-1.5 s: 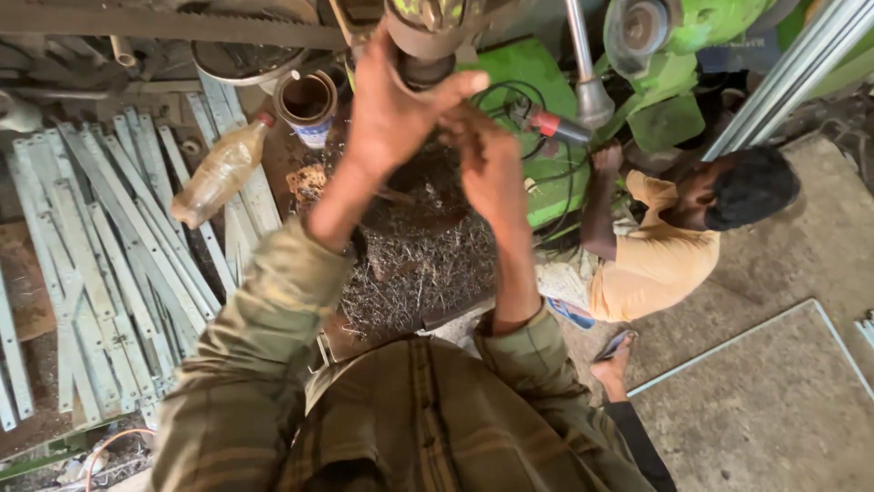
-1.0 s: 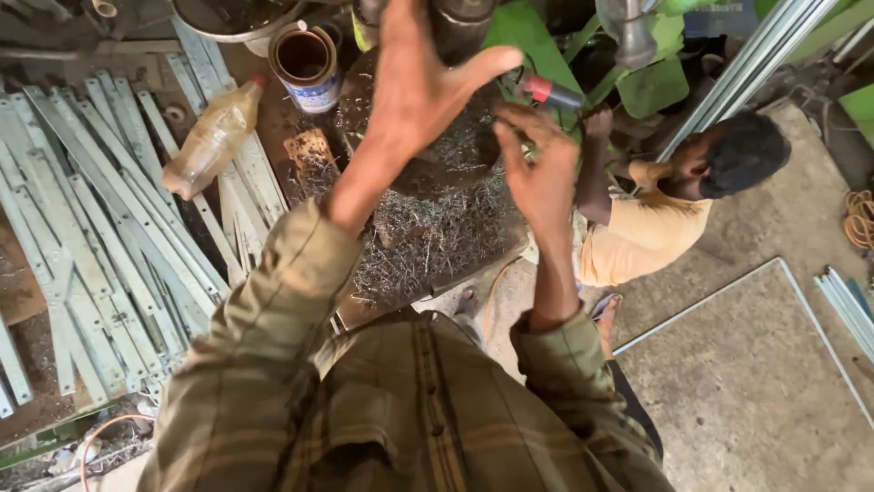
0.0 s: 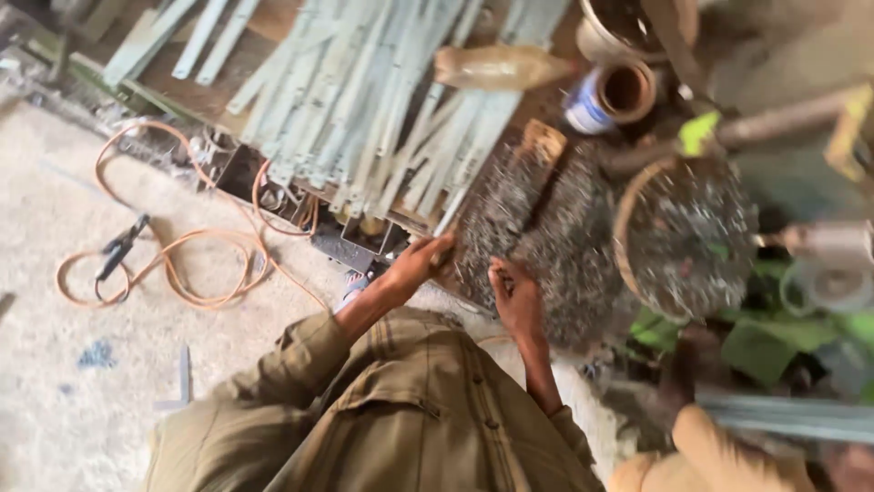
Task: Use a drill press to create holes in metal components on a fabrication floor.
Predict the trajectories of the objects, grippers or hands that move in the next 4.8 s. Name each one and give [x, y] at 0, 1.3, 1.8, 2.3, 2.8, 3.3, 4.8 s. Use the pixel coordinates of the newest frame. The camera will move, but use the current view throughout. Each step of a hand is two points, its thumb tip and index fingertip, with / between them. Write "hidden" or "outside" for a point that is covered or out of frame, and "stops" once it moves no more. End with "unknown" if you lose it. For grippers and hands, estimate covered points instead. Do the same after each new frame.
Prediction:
T-handle chuck key: [440, 256] [294, 303] [304, 248] [454, 299] [725, 389] [757, 342] [734, 364]
short galvanized metal strip: hidden [406, 46] [429, 69] [490, 256] outside outside [737, 397]
left hand: [451, 235]/[455, 255] [287, 295]/[306, 308] [294, 248]/[303, 266] unknown
right hand: [494, 272]/[496, 258] [358, 77]/[387, 59] [419, 93]/[416, 106] [464, 305]/[462, 302] outside outside [689, 470]/[699, 482]

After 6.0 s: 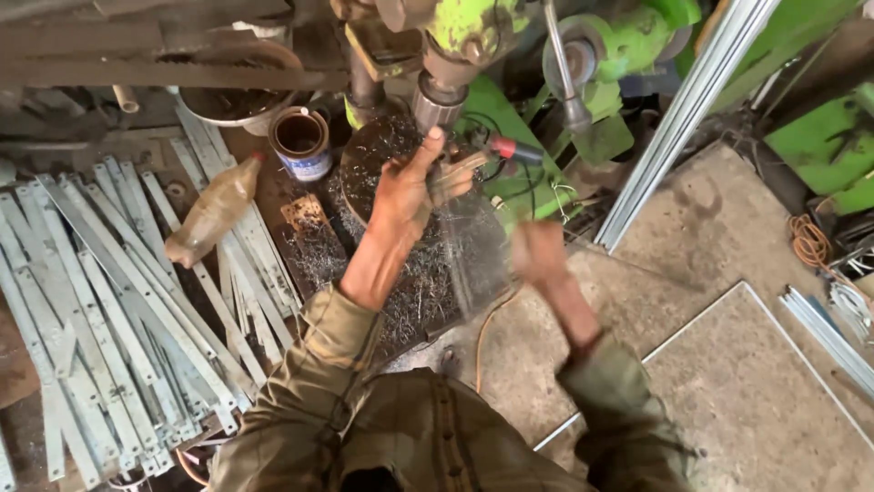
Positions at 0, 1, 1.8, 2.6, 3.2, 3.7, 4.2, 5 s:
T-handle chuck key: [457, 171] [368, 338] [410, 216] [440, 163] [442, 167] [440, 155] [438, 150] [447, 164]
short galvanized metal strip: [464, 273] [476, 233] [468, 244] [468, 244] [477, 261] [547, 235] [438, 367] [450, 156]
steel drill chuck: [438, 104] [438, 104] [449, 88] [432, 97] [422, 84] stops
left hand: [434, 133]/[452, 149] [357, 319]/[381, 333] [391, 199]/[424, 223] [432, 150]/[457, 153] [417, 136]/[443, 150] [418, 126]/[442, 140] [417, 124]/[439, 134] [424, 117]/[444, 122]
right hand: [513, 234]/[517, 236] [475, 252]/[479, 239] [421, 90]/[422, 44] [432, 92]/[419, 64] [468, 266]/[481, 250] [526, 271]/[530, 265] [515, 217]/[527, 211] [502, 221]/[525, 214]

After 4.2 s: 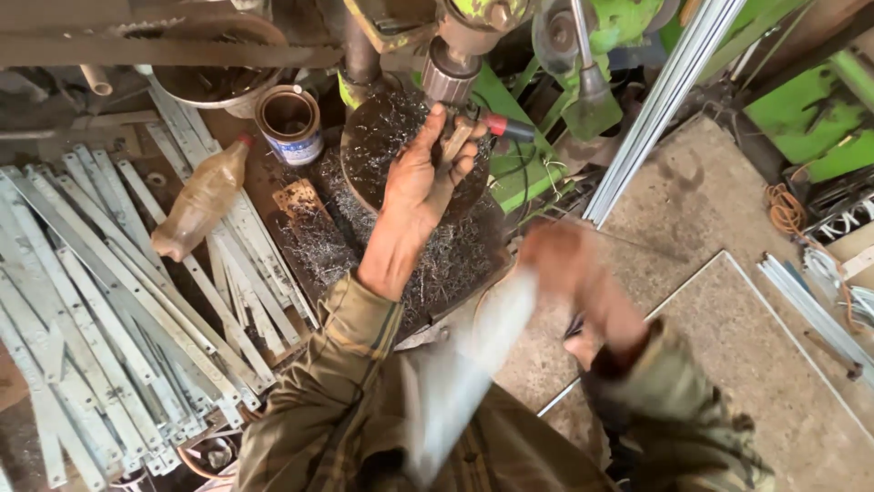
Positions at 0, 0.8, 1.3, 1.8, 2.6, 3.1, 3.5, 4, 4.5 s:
T-handle chuck key: [457, 139] [467, 154] [469, 149] [476, 140] [491, 243] [424, 293] [427, 190] [442, 176] [476, 186]
short galvanized metal strip: [471, 369] [473, 147] [504, 178] [525, 337] [513, 197] [478, 236] stops
steel drill chuck: [449, 75] [449, 75] [449, 75] [449, 75] [449, 75] [449, 75] [460, 62] [431, 70] [431, 77]
left hand: [435, 112]/[459, 122] [442, 105]/[463, 109] [441, 120]/[462, 128] [443, 121]/[464, 126] [485, 223]/[499, 237] [408, 283]/[436, 302] [410, 173]/[437, 183] [430, 161]/[455, 162] [467, 170]/[492, 176]
right hand: [537, 207]/[548, 200] [521, 211]/[544, 202] [538, 226]/[542, 224] [529, 218]/[535, 221] [500, 245]/[513, 238] [490, 216]/[492, 219] [422, 74]/[467, 35] [416, 80]/[416, 22] [448, 82]/[422, 55]

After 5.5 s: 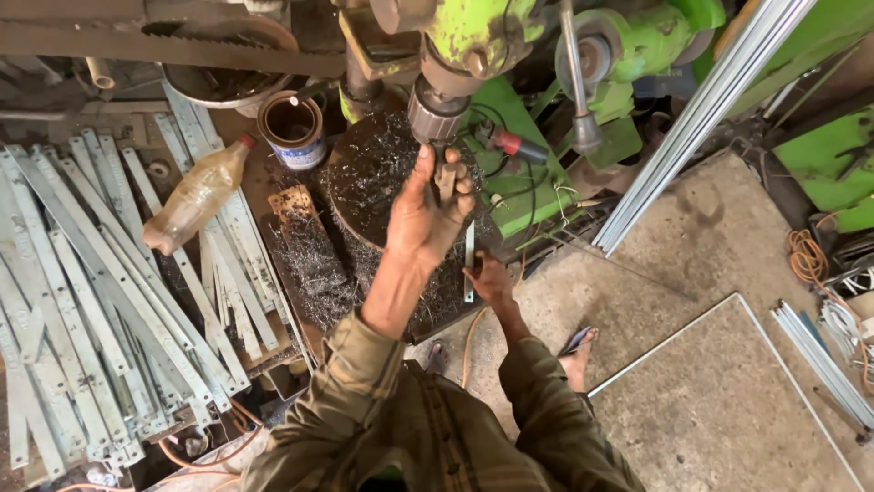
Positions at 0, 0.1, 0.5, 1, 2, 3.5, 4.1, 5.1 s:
T-handle chuck key: [447, 175] [447, 173] [465, 182] [468, 168] [468, 161] [362, 318] [371, 306] [369, 301]
short galvanized metal strip: [470, 261] [471, 261] [495, 228] [477, 332] [500, 245] [472, 218] [489, 238] [489, 238]
left hand: [419, 153]/[450, 161] [421, 151]/[453, 157] [440, 154]/[465, 162] [443, 144]/[465, 154] [441, 138]/[464, 146] [374, 310]/[371, 307] [373, 312]/[374, 305] [359, 294]/[353, 290]
right hand: [462, 268]/[480, 249] [463, 267]/[480, 246] [490, 256]/[487, 255] [540, 261]/[554, 267] [536, 243]/[551, 243] [470, 240]/[474, 215] [493, 242]/[493, 225] [623, 145]/[629, 153]

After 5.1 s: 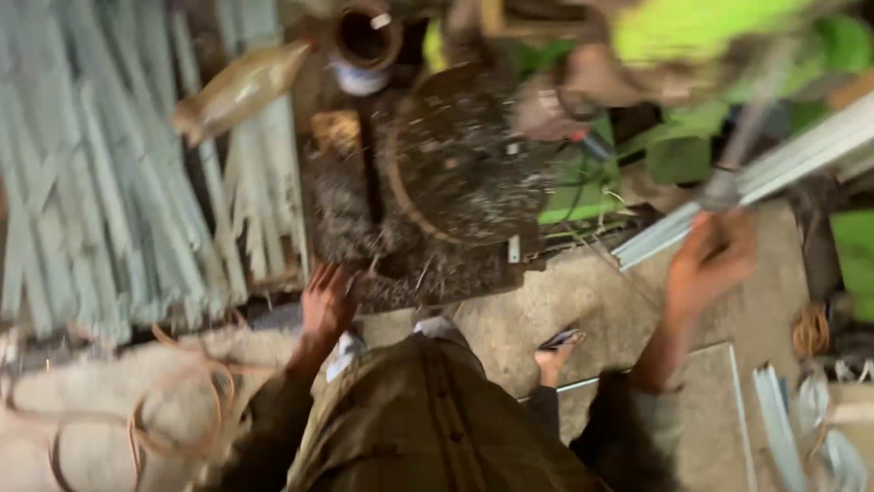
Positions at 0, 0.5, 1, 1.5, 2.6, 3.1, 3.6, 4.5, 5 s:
plastic bottle with red cap: [240, 92] [240, 92] [240, 92] [240, 92] [233, 95] [392, 363] [683, 241] [548, 131] [538, 118]
steel drill chuck: [550, 109] [550, 109] [550, 109] [542, 107] [544, 151] stops
left hand: [361, 276]/[356, 269] [337, 261]/[334, 263] [327, 264]/[328, 264] [314, 271]/[320, 260] [237, 144]/[189, 94] [413, 368]/[411, 293] [465, 346]/[463, 310] [454, 336]/[437, 309] [474, 312]/[464, 284]

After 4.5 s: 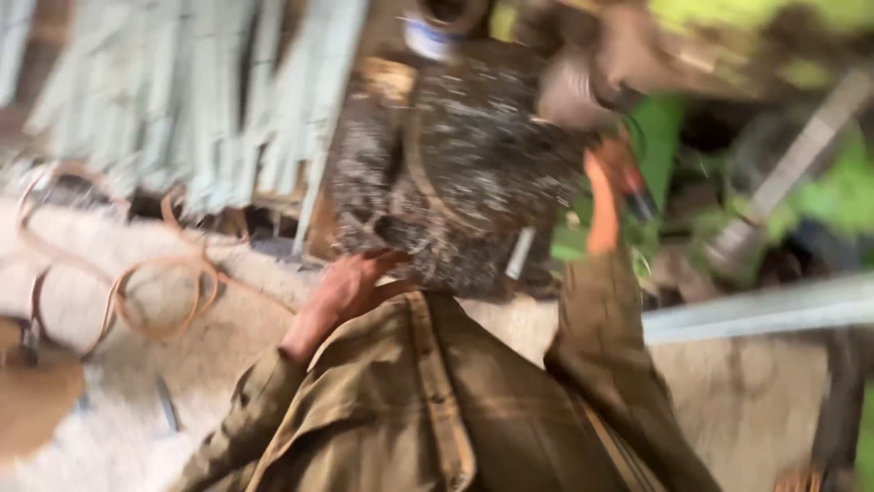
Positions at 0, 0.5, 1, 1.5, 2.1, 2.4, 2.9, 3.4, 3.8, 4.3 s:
short galvanized metal strip: [520, 253] [520, 253] [520, 253] [554, 244] [340, 168] [186, 36] hidden hidden hidden hidden
long galvanized metal strip: hidden hidden hidden hidden hidden hidden hidden [323, 73] [322, 93] [268, 58]
plastic bottle with red cap: [608, 144] [594, 107] [569, 36] stops
left hand: [411, 287]/[409, 256] [445, 279]/[450, 250] [450, 272]/[458, 244] [478, 285]/[495, 267] [365, 199]/[383, 196] [203, 78]/[189, 65] [287, 93]/[280, 80] [326, 107]/[323, 101] [318, 111]/[314, 118] [231, 169]/[260, 173]
right hand: [587, 152]/[592, 140] [550, 205]/[569, 188] [567, 197]/[587, 180] [583, 216]/[592, 206] [377, 230]/[369, 197] [378, 256]/[372, 230] [402, 281]/[400, 261] [421, 278]/[415, 259] [437, 276]/[429, 256] [290, 166]/[297, 140]

